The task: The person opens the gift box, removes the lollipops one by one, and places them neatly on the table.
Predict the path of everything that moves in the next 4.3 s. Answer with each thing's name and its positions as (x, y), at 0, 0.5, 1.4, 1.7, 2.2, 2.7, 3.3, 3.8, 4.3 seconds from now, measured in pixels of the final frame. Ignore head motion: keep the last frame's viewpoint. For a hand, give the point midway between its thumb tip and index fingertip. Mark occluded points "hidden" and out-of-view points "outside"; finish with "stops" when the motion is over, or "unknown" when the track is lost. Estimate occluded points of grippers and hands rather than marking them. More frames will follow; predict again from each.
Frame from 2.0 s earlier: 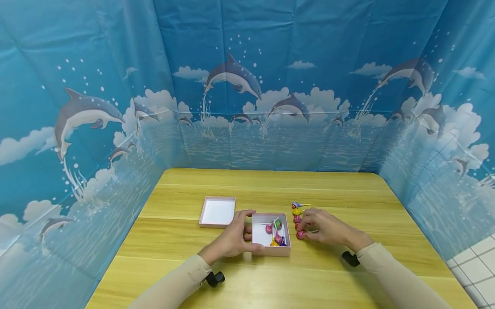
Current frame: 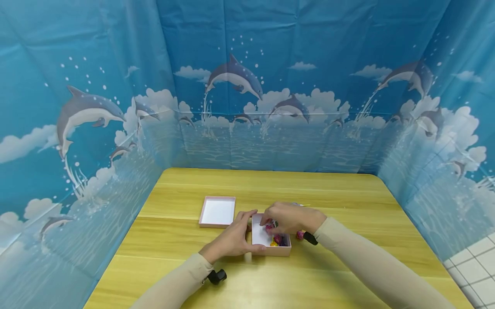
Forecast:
dark pink lollipop: (269, 228) (266, 228) (264, 230) (263, 231) (266, 223) (271, 216) (281, 211) (293, 205) (305, 201)
right hand: (272, 230) (268, 236) (266, 233) (265, 231) (272, 226) (277, 219) (287, 213) (298, 208) (309, 203)

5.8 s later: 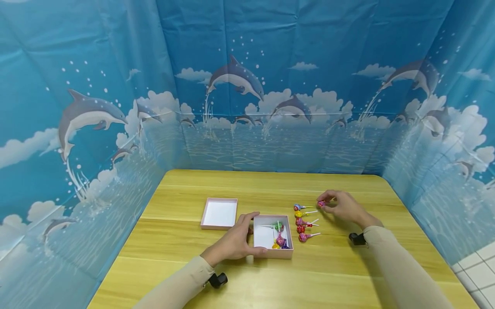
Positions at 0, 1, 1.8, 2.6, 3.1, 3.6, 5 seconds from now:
bright pink lollipop: (280, 239) (280, 239) (280, 239) (280, 239) (280, 239) (281, 241) (277, 229)
right hand: (327, 205) (327, 206) (316, 204) (293, 214) (284, 225) (283, 234) (286, 227)

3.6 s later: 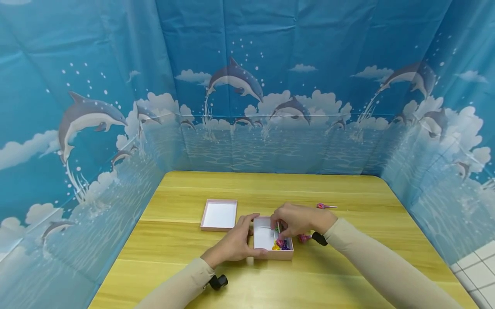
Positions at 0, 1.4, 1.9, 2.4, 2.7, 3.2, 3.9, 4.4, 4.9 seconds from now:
bright pink lollipop: (281, 242) (277, 230) (281, 226) (284, 222) (286, 220) (294, 215) (307, 210) (315, 210) (321, 211)
right hand: (283, 235) (286, 228) (291, 225) (295, 222) (297, 221) (306, 217) (317, 209) (324, 210) (330, 211)

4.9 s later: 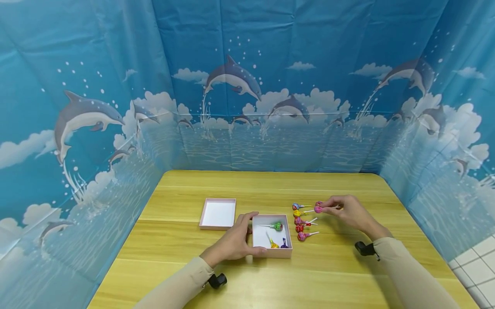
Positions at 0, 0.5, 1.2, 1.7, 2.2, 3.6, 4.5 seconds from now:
right hand: (329, 210) (332, 212) (331, 211) (332, 211) (333, 209) (323, 203) (297, 215)

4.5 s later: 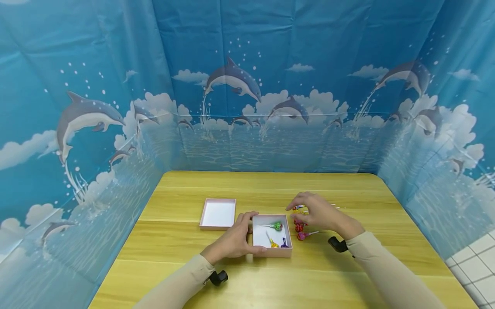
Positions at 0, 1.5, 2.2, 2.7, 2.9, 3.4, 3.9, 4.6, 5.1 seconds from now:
yellow lollipop: (274, 245) (274, 245) (269, 244) (266, 244) (266, 242) (267, 235) (269, 230) (278, 221) (293, 214)
right hand: (296, 214) (278, 243) (276, 244) (274, 245) (273, 244) (273, 239) (274, 232) (282, 224) (297, 218)

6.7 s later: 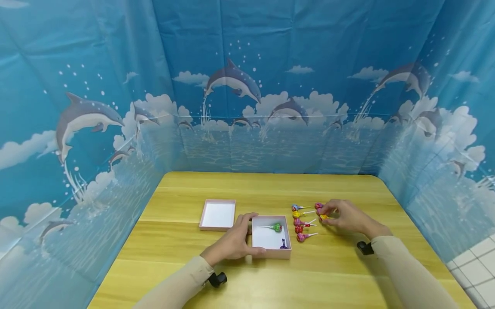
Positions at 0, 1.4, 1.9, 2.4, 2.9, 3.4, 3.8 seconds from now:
purple lollipop: (284, 245) (284, 245) (284, 245) (284, 245) (279, 245) (274, 244) (273, 244)
right hand: (328, 219) (318, 215) (294, 225) (285, 238) (277, 242) stops

